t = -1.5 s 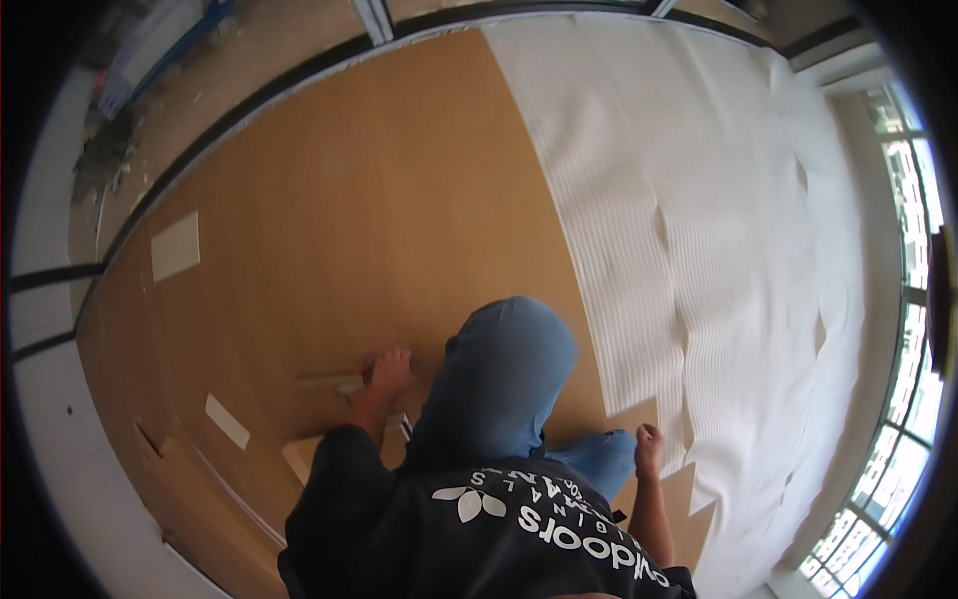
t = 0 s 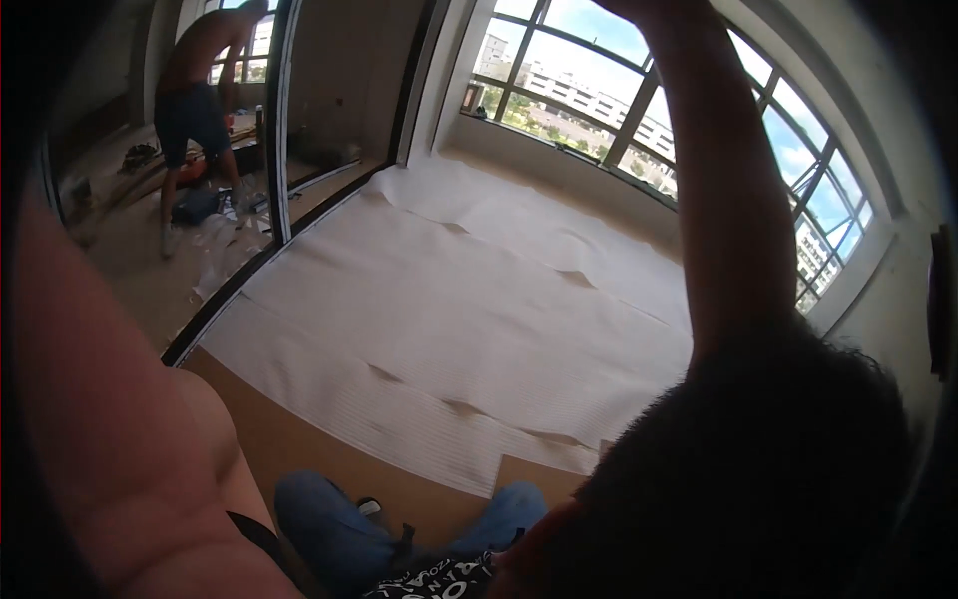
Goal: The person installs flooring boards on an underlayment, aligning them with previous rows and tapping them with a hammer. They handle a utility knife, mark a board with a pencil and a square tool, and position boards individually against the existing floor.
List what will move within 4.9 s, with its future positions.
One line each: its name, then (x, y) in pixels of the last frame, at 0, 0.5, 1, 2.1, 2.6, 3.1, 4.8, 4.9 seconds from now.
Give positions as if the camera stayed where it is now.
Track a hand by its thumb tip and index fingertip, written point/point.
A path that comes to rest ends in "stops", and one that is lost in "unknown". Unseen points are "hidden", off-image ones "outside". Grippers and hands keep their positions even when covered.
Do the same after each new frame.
right hand: outside (558, 203)/(553, 213) (460, 425)/(462, 431) (498, 477)/(507, 473) (546, 492)/(549, 496) (529, 481)/(536, 485) outside outside

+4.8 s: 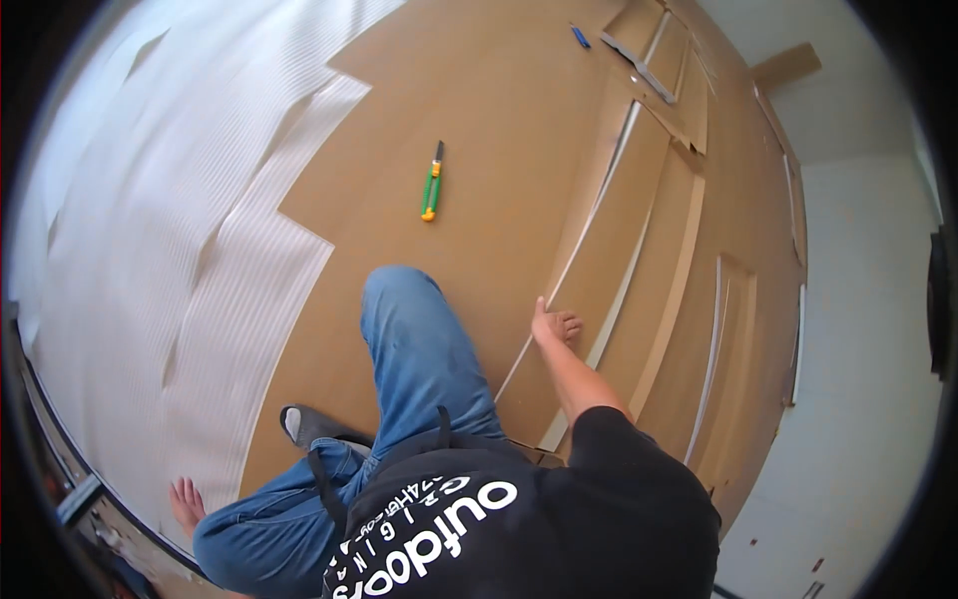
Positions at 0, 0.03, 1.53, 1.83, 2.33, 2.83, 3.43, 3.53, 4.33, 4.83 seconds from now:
light oak flooring plank: (596, 270) (594, 274) (400, 277) (321, 336) (265, 337) (267, 367) (264, 373) (263, 372) (268, 371) (262, 393)
left hand: (166, 485)/(174, 476) (162, 472)/(167, 463) (344, 249)/(316, 247) (220, 320)/(217, 342) (197, 399)/(208, 425) (201, 450)/(210, 468) (192, 449)/(199, 468) (190, 449)/(197, 468) (191, 452)/(200, 470) (202, 440)/(209, 451)
right hand: (550, 305)/(582, 320) (552, 312)/(584, 325) (426, 302)/(406, 301) (495, 254)/(461, 250) (307, 296)/(284, 310) (333, 280)/(329, 295) (323, 298)/(324, 317) (322, 299)/(324, 317) (324, 299)/(334, 320) (330, 285)/(342, 302)

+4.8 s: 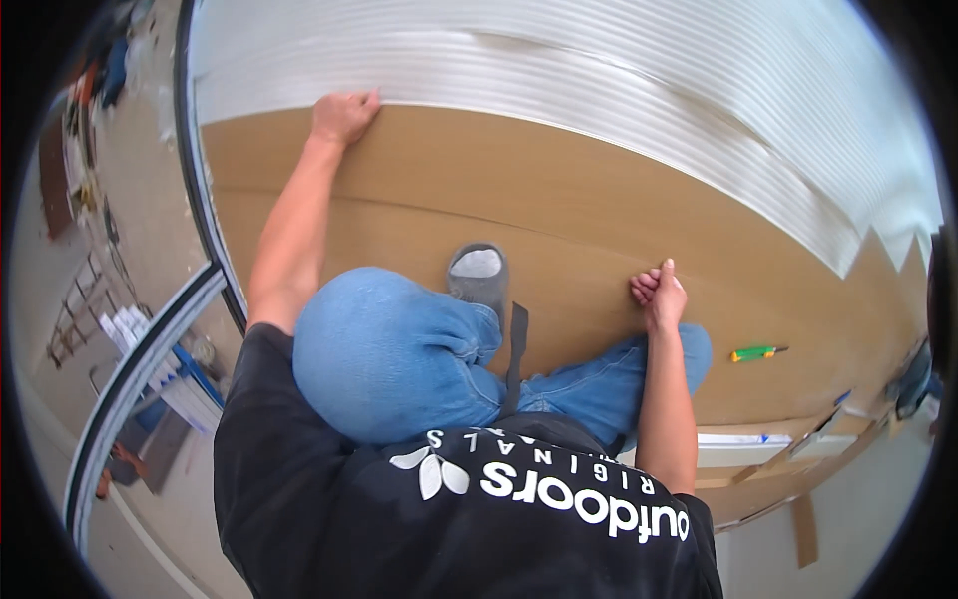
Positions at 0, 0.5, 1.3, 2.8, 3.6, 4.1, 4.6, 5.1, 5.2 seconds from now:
light oak flooring plank: (501, 168) (504, 167) (517, 162) (544, 169) (561, 182) (570, 189) stops
left hand: (380, 95)/(367, 106) (397, 89)/(392, 108) (368, 90)/(359, 100) (415, 146)/(417, 122) (445, 162)/(459, 107) (437, 157)/(455, 104) stops
right hand: (671, 260)/(653, 274) (681, 257)/(672, 277) (696, 317)/(689, 306) (556, 471)/(564, 467) (788, 207)/(782, 185) (787, 196)/(787, 182) (794, 206)/(794, 197) (793, 214)/(793, 206) (797, 214)/(796, 205)

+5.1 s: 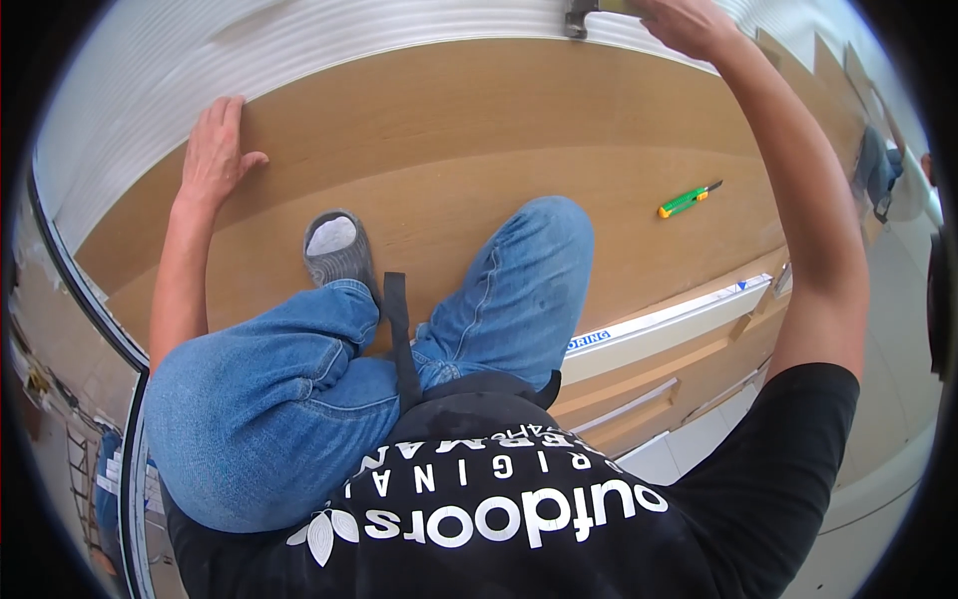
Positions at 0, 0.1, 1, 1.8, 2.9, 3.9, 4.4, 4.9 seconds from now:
claw hammer with olive handle: (614, 6) (615, 4) (630, 231) hidden hidden hidden hidden hidden
light oak flooring plank: (392, 112) (396, 111) (270, 139) (249, 146) (220, 132) (192, 166) (171, 186) (182, 204)
left hand: (251, 155)/(242, 96) (254, 152)/(246, 93) (158, 168)/(138, 169) (151, 175)/(134, 176) (214, 283)/(211, 276) (111, 201)/(106, 200) (103, 206)/(106, 202) (103, 208)/(104, 208)
right hand: (652, 18)/(649, 12) (657, 18)/(652, 11) (613, 218)/(616, 206) (558, 160)/(563, 141) (502, 177)/(509, 162) (170, 167)/(161, 143) (128, 195)/(125, 178) (127, 194)/(122, 183)

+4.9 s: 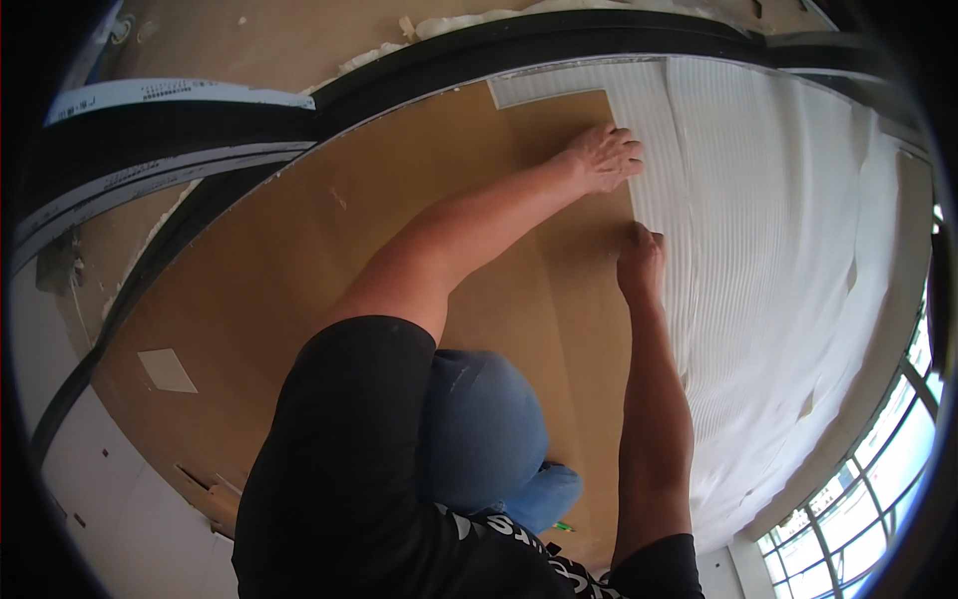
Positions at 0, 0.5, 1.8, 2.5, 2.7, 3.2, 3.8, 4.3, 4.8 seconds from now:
light oak flooring plank: (587, 307) (562, 320) (579, 292) (589, 261) (595, 260) (597, 286) (596, 351) stops
left hand: (624, 172)/(621, 165) (574, 208)/(596, 180) (518, 173)/(508, 135) (524, 185)/(521, 144) (525, 185)/(528, 146) (528, 185)/(532, 151) (508, 161)/(519, 133) (472, 202)/(488, 169) (552, 401)/(552, 370)
right hand: (628, 243)/(635, 225) (585, 227)/(613, 214) (632, 344)/(652, 336) (600, 105)/(610, 103) (606, 96)/(613, 102) (610, 97)/(613, 105) (580, 297)/(606, 280) (585, 470)/(596, 475) (528, 489)/(531, 495)

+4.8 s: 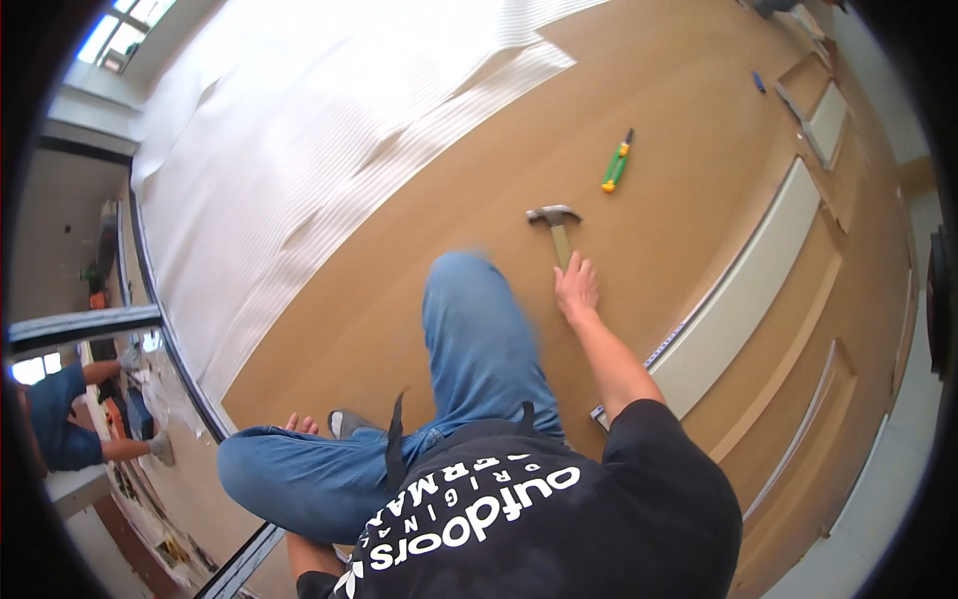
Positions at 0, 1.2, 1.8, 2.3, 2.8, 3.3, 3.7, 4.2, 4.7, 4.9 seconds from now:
light oak flooring plank with pale underside: (744, 295) (741, 321) (733, 281) (566, 231) (432, 215) (388, 122) (393, 114) (434, 99) (518, 117) (536, 113)
left hand: (268, 432)/(282, 416) (342, 270)/(367, 274) (351, 242)/(373, 242) (405, 216)/(433, 226) (327, 231)/(347, 227) (334, 157)/(337, 158) (320, 195)/(319, 188) (260, 164)/(259, 154) (495, 44)/(495, 33) (516, 40)/(519, 33)
right hand: (558, 267)/(576, 252) (651, 356)/(683, 357) (683, 321)/(683, 306) (505, 244)/(496, 240) (648, 272)/(624, 253) (582, 167)/(574, 158) (521, 135)/(517, 131) (457, 161)/(455, 160) (539, 167)/(536, 173) (545, 170)/(544, 179)

